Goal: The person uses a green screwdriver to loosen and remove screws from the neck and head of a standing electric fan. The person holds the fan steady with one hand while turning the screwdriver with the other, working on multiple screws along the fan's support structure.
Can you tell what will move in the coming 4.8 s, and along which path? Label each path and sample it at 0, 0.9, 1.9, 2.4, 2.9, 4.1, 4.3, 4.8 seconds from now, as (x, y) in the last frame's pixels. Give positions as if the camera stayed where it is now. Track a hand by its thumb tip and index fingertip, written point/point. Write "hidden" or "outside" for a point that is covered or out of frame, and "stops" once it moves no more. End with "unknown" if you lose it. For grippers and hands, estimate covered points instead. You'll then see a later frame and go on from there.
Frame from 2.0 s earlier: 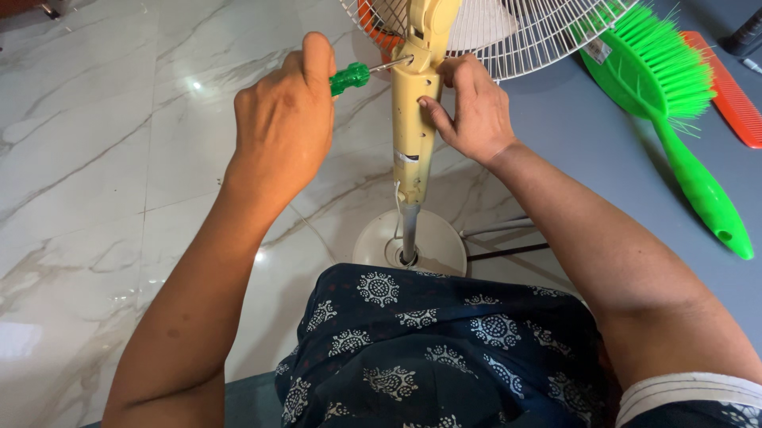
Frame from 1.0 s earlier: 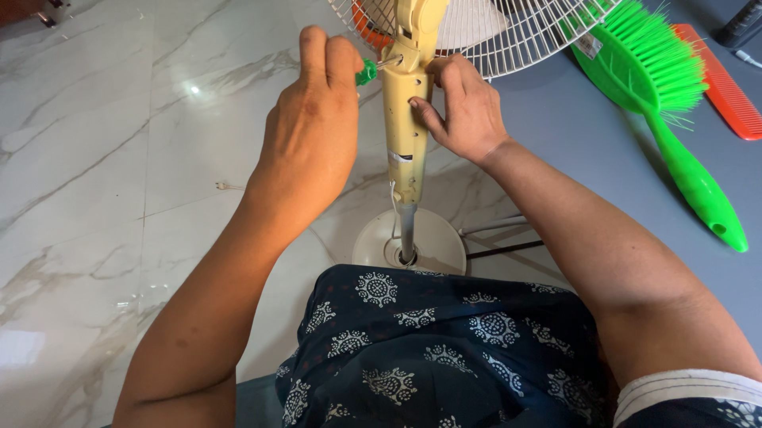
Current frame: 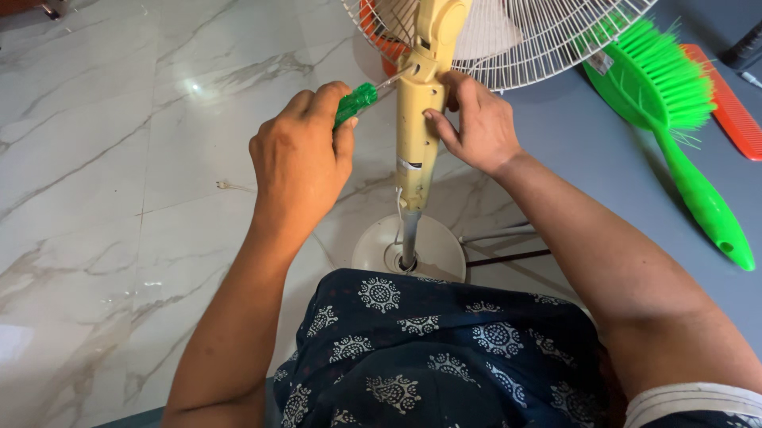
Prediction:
left hand: (349, 118)/(342, 91) (336, 123)/(331, 91) (346, 133)/(333, 102) (351, 131)/(341, 97) (362, 135)/(352, 104) (364, 126)/(349, 94) (350, 134)/(344, 88) (387, 125)/(354, 106)

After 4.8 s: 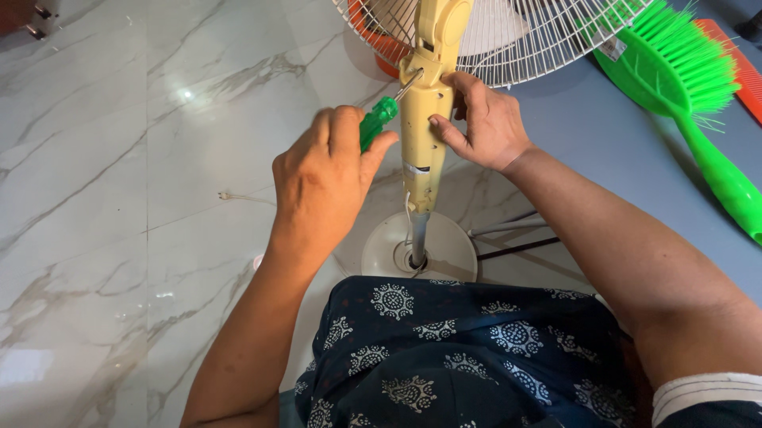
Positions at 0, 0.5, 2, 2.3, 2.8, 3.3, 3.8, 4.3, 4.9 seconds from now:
left hand: (394, 137)/(360, 121) (376, 147)/(349, 116) (368, 111)/(341, 79) (351, 102)/(336, 90) (375, 154)/(366, 108) (368, 145)/(338, 112) (370, 124)/(318, 148) (347, 147)/(370, 118) (380, 137)/(329, 123)
right hand: (436, 120)/(453, 76) (436, 119)/(453, 75) (433, 117)/(448, 76) (416, 143)/(402, 115) (396, 169)/(391, 112) (401, 161)/(392, 102) (394, 169)/(367, 136) (388, 162)/(368, 116) (389, 170)/(369, 114)

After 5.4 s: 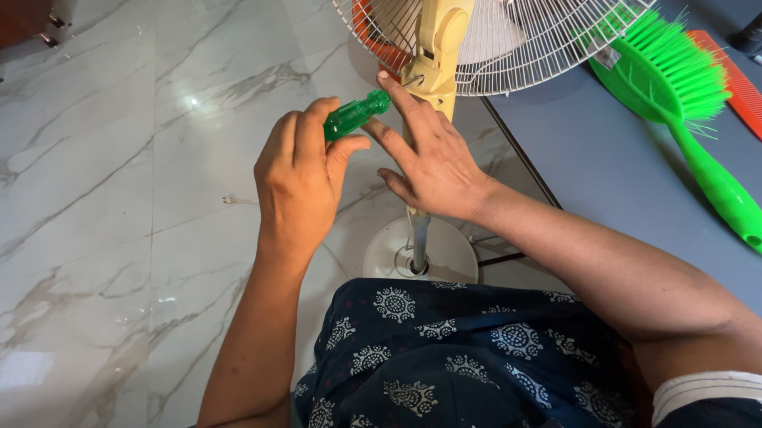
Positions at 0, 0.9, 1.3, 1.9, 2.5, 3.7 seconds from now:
left hand: (365, 137)/(332, 104) (369, 141)/(336, 99) (349, 143)/(356, 112) (371, 166)/(346, 128) (369, 165)/(345, 132) (353, 151)/(333, 130)
right hand: (387, 176)/(362, 119) (388, 175)/(365, 119) (389, 177)/(364, 118) (395, 174)/(372, 133) (396, 170)/(375, 130) (482, 98)/(483, 79)

